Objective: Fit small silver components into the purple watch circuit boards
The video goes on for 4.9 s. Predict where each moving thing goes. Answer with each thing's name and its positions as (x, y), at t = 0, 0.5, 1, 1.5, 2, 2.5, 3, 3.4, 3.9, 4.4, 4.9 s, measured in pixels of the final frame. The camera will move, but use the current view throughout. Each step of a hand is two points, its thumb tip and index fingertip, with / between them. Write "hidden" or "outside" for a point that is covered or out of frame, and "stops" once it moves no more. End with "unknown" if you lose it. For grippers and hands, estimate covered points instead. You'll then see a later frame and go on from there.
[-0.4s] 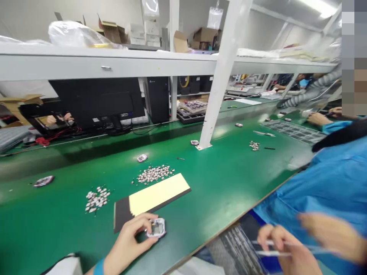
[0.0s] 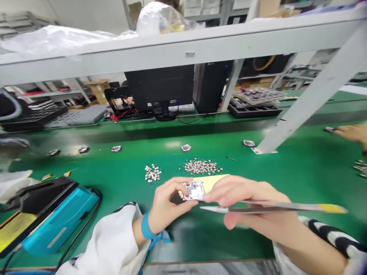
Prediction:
metal tweezers with white tips: (275, 208) (238, 167) (224, 156) (223, 156) (222, 158) (216, 161) (216, 172) (213, 176) (210, 173) (208, 172) (211, 175)
purple watch circuit board: (193, 191) (187, 170) (183, 165) (184, 168) stops
left hand: (195, 203)/(187, 200) (189, 184)/(179, 176) (185, 178)/(177, 174) (187, 183)/(180, 175) (186, 183)/(183, 179) (189, 187)/(181, 174) (190, 186)/(181, 175) (191, 181)/(180, 169) (188, 188)/(181, 181) (186, 188)/(181, 179) (192, 184)/(180, 173)
right hand: (223, 230)/(223, 212) (206, 185)/(203, 165) (202, 182)/(202, 154) (205, 182)/(205, 154) (200, 174)/(205, 162) (220, 185)/(212, 174) (221, 207)/(210, 190) (245, 233)/(211, 197) (219, 202)/(212, 189) (227, 195)/(206, 179) (260, 238)/(215, 190)

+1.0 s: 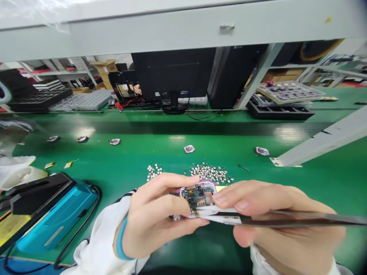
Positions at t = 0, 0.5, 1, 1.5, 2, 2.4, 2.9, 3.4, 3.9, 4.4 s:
metal tweezers with white tips: (281, 219) (287, 229) (275, 222) (270, 234) (262, 243) (255, 247) (250, 241) stops
purple watch circuit board: (199, 199) (200, 205) (200, 202) (201, 207) (202, 210) (204, 212) (203, 211) (202, 213) (203, 212) (205, 215)
left hand: (201, 220)/(191, 215) (203, 230)/(195, 219) (202, 227)/(199, 223) (208, 243)/(197, 218) (209, 242)/(196, 217) (215, 242)/(197, 212) (208, 248)/(196, 230) (205, 250)/(197, 229) (216, 249)/(196, 216) (220, 249)/(199, 216)
right hand: (229, 239)/(241, 210) (240, 254)/(254, 224) (227, 229)/(246, 224) unknown

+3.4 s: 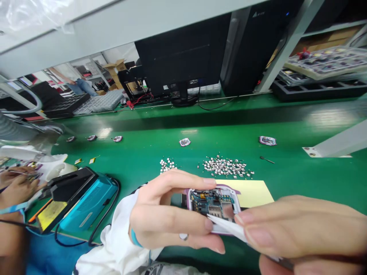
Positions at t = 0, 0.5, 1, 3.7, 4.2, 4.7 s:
metal tweezers with white tips: (272, 251) (275, 250) (272, 249) hidden hidden (263, 179)
purple watch circuit board: hidden hidden hidden (174, 139) (186, 152) (205, 174)
left hand: (217, 250)/(207, 227) (230, 251)/(206, 213) (234, 252)/(209, 212) (178, 147)/(166, 118) unknown

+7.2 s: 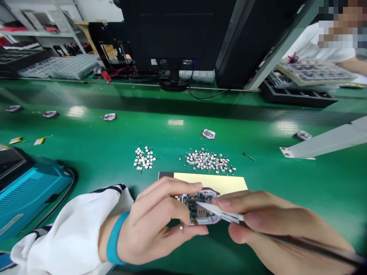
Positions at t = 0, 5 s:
metal tweezers with white tips: (275, 235) (253, 225)
left hand: (202, 227)/(187, 223) (187, 131)/(187, 113)
right hand: (233, 241)/(248, 229) (319, 182)/(322, 189)

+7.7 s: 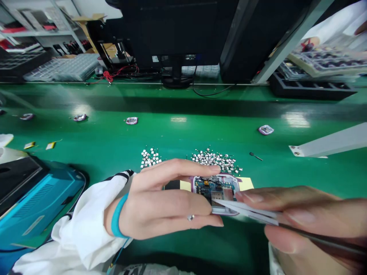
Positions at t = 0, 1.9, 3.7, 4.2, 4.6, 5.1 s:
metal tweezers with white tips: (292, 228) (272, 243) hidden hidden (281, 195) (199, 193)
purple watch circuit board: (216, 195) (213, 201) (211, 207) (209, 208) (191, 155) (142, 127)
left hand: (214, 225)/(210, 213) (214, 233)/(211, 196) (208, 232)/(203, 204) (210, 233)/(200, 206) (192, 171)/(186, 159) (144, 124)/(144, 120)
right hand: (261, 241)/(292, 224) (192, 162)/(180, 157) unknown

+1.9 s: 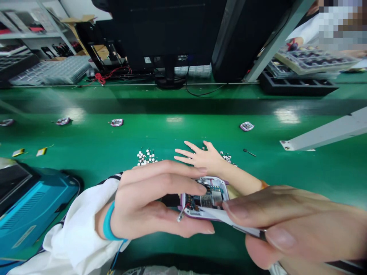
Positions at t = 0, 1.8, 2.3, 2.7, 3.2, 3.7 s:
metal tweezers with white tips: (267, 235) hidden hidden (269, 188) (195, 191) (193, 191)
purple watch circuit board: (205, 198) (203, 203) (202, 204) (184, 154) (136, 128) (134, 128)
left hand: (208, 228)/(203, 192) (202, 229)/(196, 201) (203, 229)/(192, 203) (186, 170)/(180, 159) (138, 126)/(138, 122) (137, 138)/(139, 132)

